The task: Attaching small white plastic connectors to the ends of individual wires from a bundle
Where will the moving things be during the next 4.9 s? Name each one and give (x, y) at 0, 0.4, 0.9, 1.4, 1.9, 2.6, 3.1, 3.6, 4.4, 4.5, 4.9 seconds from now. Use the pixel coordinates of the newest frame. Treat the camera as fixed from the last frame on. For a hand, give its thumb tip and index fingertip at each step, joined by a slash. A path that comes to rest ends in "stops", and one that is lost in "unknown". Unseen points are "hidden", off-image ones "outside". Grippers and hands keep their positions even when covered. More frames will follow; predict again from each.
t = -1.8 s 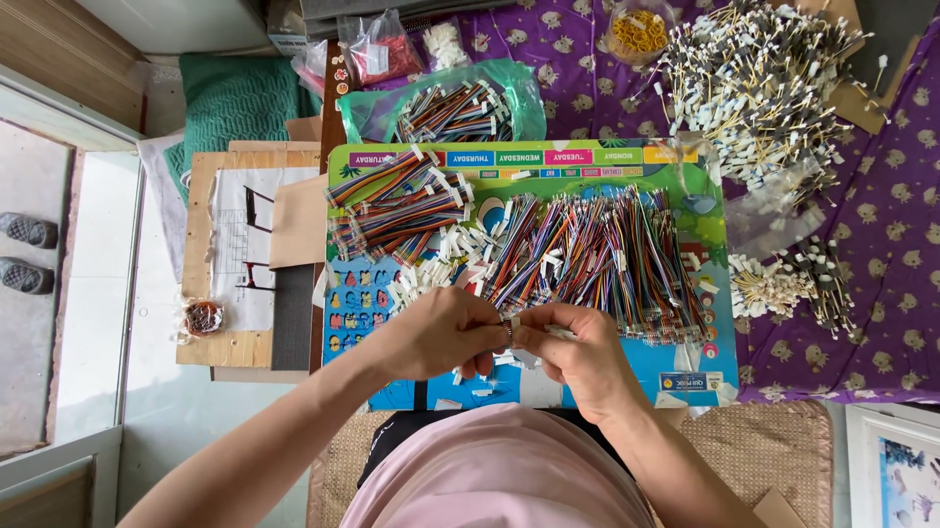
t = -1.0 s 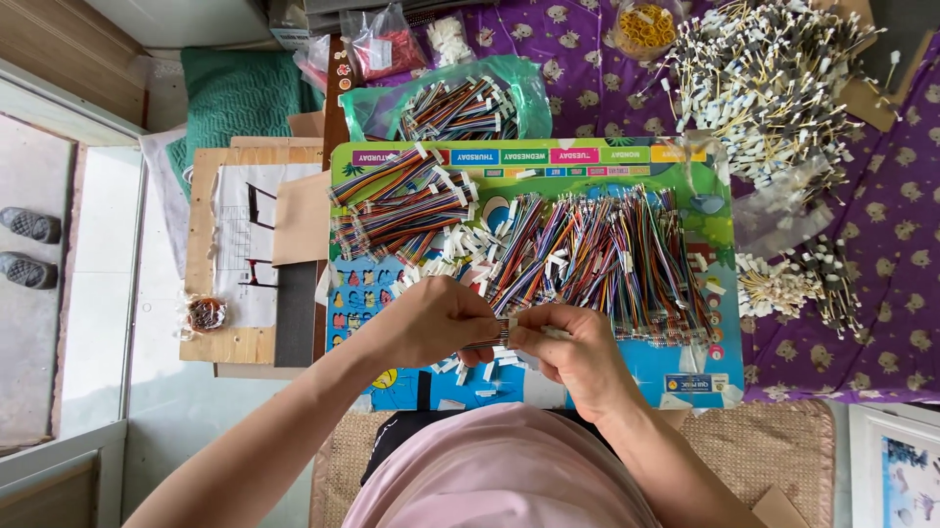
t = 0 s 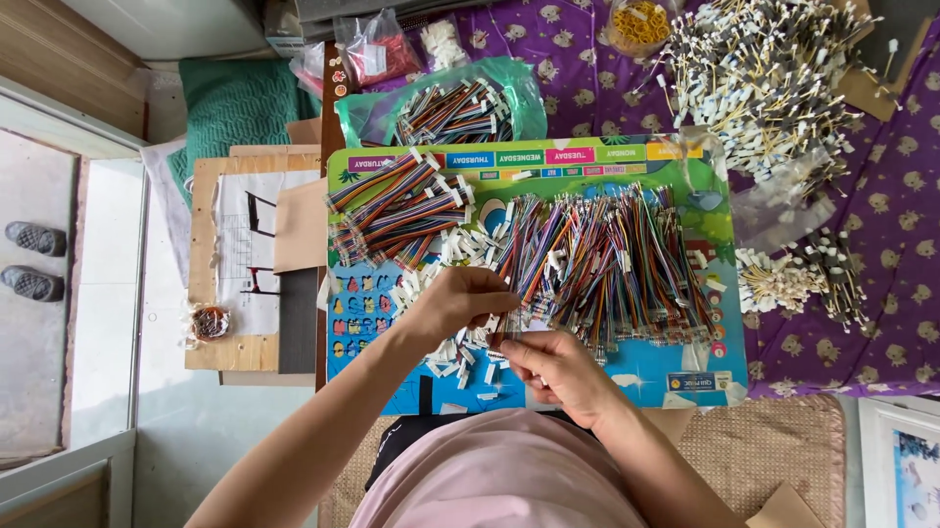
multicolored wire bundle: (502, 305) (504, 285) (498, 301) (492, 352) (491, 357) (488, 356) (490, 357) (487, 348) (469, 344) (465, 340) (466, 364)
handful of small white plastic connectors: hidden hidden hidden hidden (586, 335) (588, 348) (583, 348) (583, 345) (565, 333) (563, 325) (574, 338)
left hand: (515, 299)/(513, 301) (521, 284)/(517, 304) (496, 238)/(516, 249) (545, 310)/(543, 325) (541, 314)/(540, 327) (536, 315)/(536, 333) (540, 315)/(537, 334) (541, 310)/(538, 330) (516, 299)/(520, 312) (505, 296)/(513, 313) (525, 347)/(526, 358)
right hand: (503, 344)/(501, 366) (497, 355)/(523, 382) (507, 377)/(502, 394) (542, 281)/(532, 304) (550, 267)/(543, 311) (555, 284)/(538, 314) (557, 290)/(548, 313) (553, 284)/(550, 314) (554, 269)/(519, 277) (568, 283)/(525, 278) (525, 306)/(512, 300)

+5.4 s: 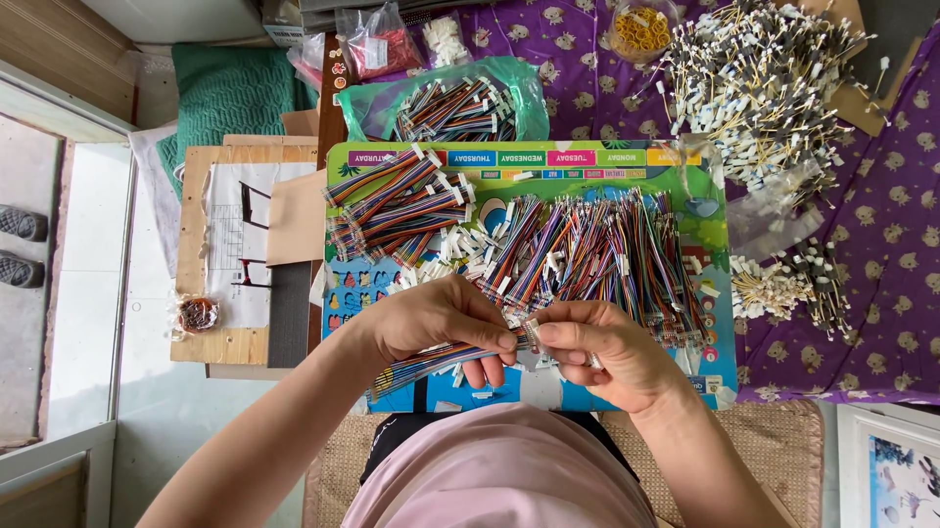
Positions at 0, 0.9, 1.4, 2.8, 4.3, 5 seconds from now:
multicolored wire bundle: (444, 358) (441, 359) (437, 361) (451, 363) (384, 173) hidden
multicolored wire bundle: hidden hidden hidden hidden (513, 251) (497, 262)
handful of small white plastic connectors: (592, 359) (584, 353) (587, 361) (573, 345) (601, 345) (560, 376)
left hand: (519, 350)/(520, 359) (516, 360)/(522, 367) (516, 362)/(520, 368) (508, 349)/(510, 369) (519, 293)/(499, 295) (517, 304)/(517, 322)
right hand: (549, 334)/(531, 326) (543, 343)/(528, 335) (545, 348)/(530, 340) (530, 345)/(525, 341) (598, 294)/(572, 298) (529, 327)/(514, 354)

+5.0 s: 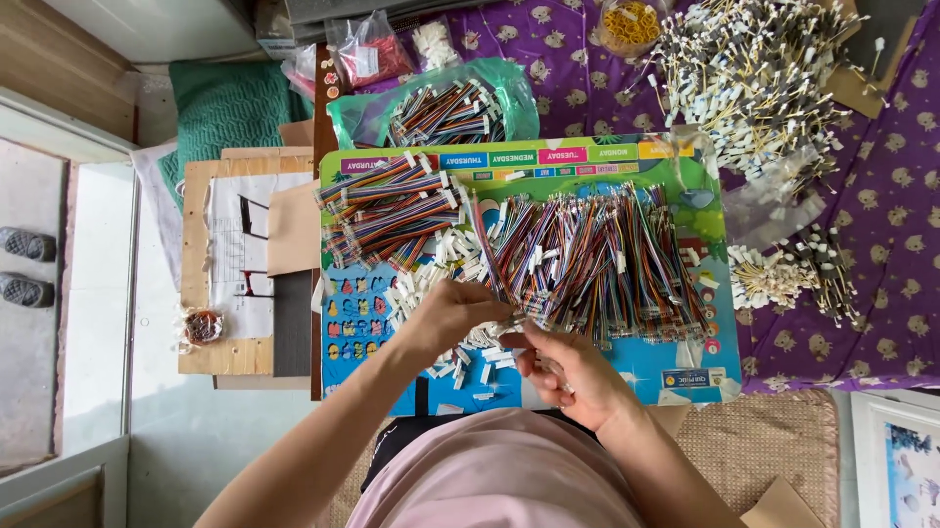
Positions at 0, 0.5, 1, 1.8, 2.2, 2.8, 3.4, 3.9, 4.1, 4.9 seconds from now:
multicolored wire bundle: (491, 261) (479, 291) (508, 294) (510, 280) (499, 293) (498, 315) (496, 382) (491, 392) (487, 390) (485, 405)
left hand: (512, 302)/(513, 321) (463, 320)/(508, 322) (498, 337)/(498, 348) (523, 349)/(533, 357) (513, 309)/(529, 322) (492, 249)/(511, 253) (554, 342)/(546, 366) (549, 357)/(543, 377) (543, 352)/(536, 373) (539, 358)/(531, 375)
right hand: (526, 325)/(512, 353) (498, 366)/(507, 381) (497, 365)/(476, 374) (501, 369)/(508, 392) (499, 378)/(519, 408) (501, 397)/(494, 418) (558, 303)/(538, 315) (550, 315)/(533, 318) (549, 317)/(530, 323) (536, 313)/(521, 330)

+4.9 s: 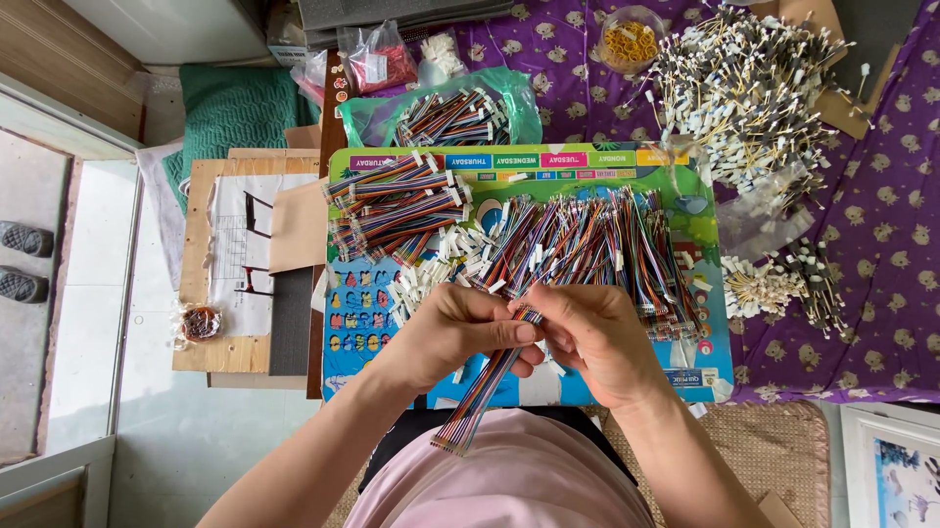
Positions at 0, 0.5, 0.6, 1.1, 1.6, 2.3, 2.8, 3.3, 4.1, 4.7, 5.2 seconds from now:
multicolored wire bundle: (488, 380) (487, 360) (487, 358) (488, 356) (467, 344) (452, 348) (475, 353) (458, 350) (456, 342) (455, 338) (457, 345)
handful of small white plastic connectors: hidden hidden hidden hidden (563, 319) (553, 357) (571, 359) (589, 361) (579, 330) (569, 328) (563, 336)
left hand: (541, 334)/(532, 351) (537, 323)/(532, 343) (536, 318)/(531, 340) (540, 316)/(540, 334) (515, 320)/(521, 333) (506, 326)/(510, 339) (521, 352)/(528, 359) (522, 351)/(523, 356) (519, 351)/(521, 352) (522, 338)/(519, 343) (509, 340)/(506, 359)
right hand: (538, 294)/(523, 311) (548, 302)/(531, 302) (555, 298)/(533, 310) (526, 279)/(520, 297) (566, 294)/(537, 269) (514, 325)/(506, 328) (528, 329)/(511, 325) (553, 341)/(532, 329) (539, 334)/(526, 327) (531, 328)/(527, 322) (520, 337)/(514, 333)

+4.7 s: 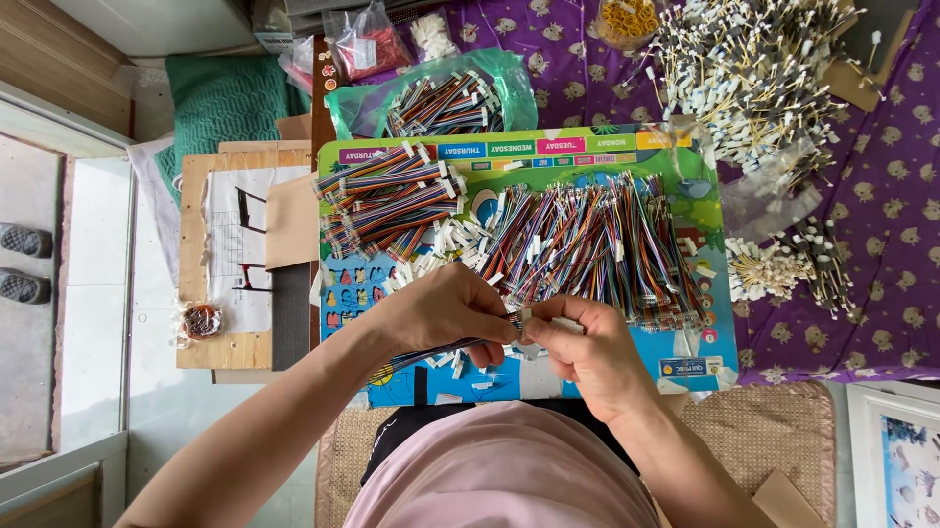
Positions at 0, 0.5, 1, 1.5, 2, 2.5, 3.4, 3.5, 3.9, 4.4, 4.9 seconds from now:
multicolored wire bundle: (444, 348) (446, 356) (491, 316) (491, 315) (394, 179) (405, 175) hidden hidden hidden hidden hidden
multicolored wire bundle: hidden hidden hidden hidden (657, 272) (575, 248) (540, 235) (535, 229) (547, 225) (518, 235) (510, 245)
left hand: (518, 340)/(515, 344) (504, 342)/(502, 360) (504, 324)/(495, 347) (504, 318)/(493, 338) (449, 184)/(450, 161) (595, 317)/(588, 336) (554, 290)/(527, 317) (549, 286)/(528, 320) (546, 293)/(559, 311) (551, 302)/(535, 325) (548, 292)/(501, 322)
right hand: (528, 327)/(523, 320) (516, 337)/(510, 333) (522, 326)/(518, 311) (522, 322)/(516, 310) (646, 296)/(657, 299) (604, 319)/(600, 327) (544, 320)/(547, 334) (541, 317)/(541, 322) (549, 309)/(542, 322) (544, 323)/(536, 316) (537, 322)/(545, 351)

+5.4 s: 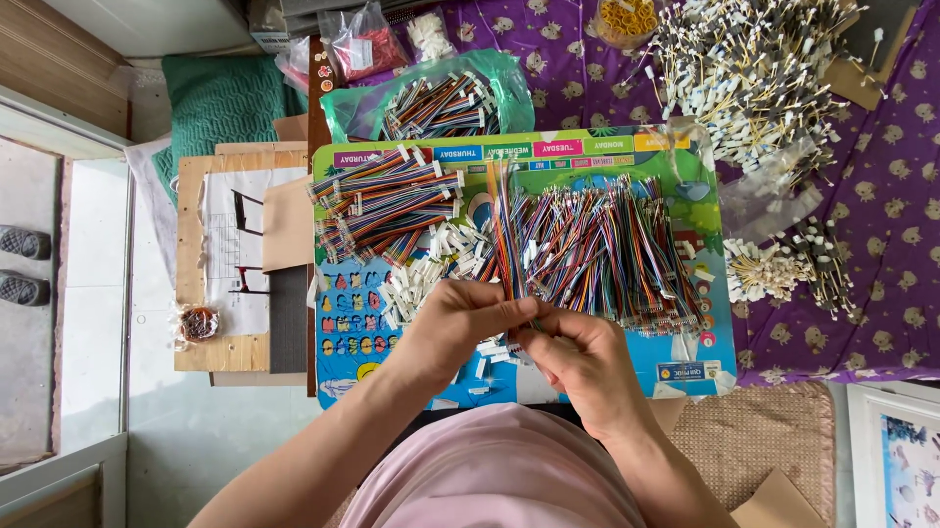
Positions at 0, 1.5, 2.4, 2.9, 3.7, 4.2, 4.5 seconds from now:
multicolored wire bundle: (510, 252) (509, 345) (505, 362) (499, 366) (497, 363) (495, 367) (489, 369)
left hand: (535, 305)/(483, 336) (541, 306)/(524, 333) (541, 317)/(519, 349) (541, 320)/(519, 350) (534, 322)/(524, 339) (528, 323)/(523, 337) (525, 324)/(524, 335)
right hand: (524, 337)/(527, 360) (542, 294)/(540, 297) (539, 303)/(529, 293) (534, 299)/(522, 294) (539, 276)/(521, 282) (528, 267)/(518, 291) (526, 272)/(516, 300)

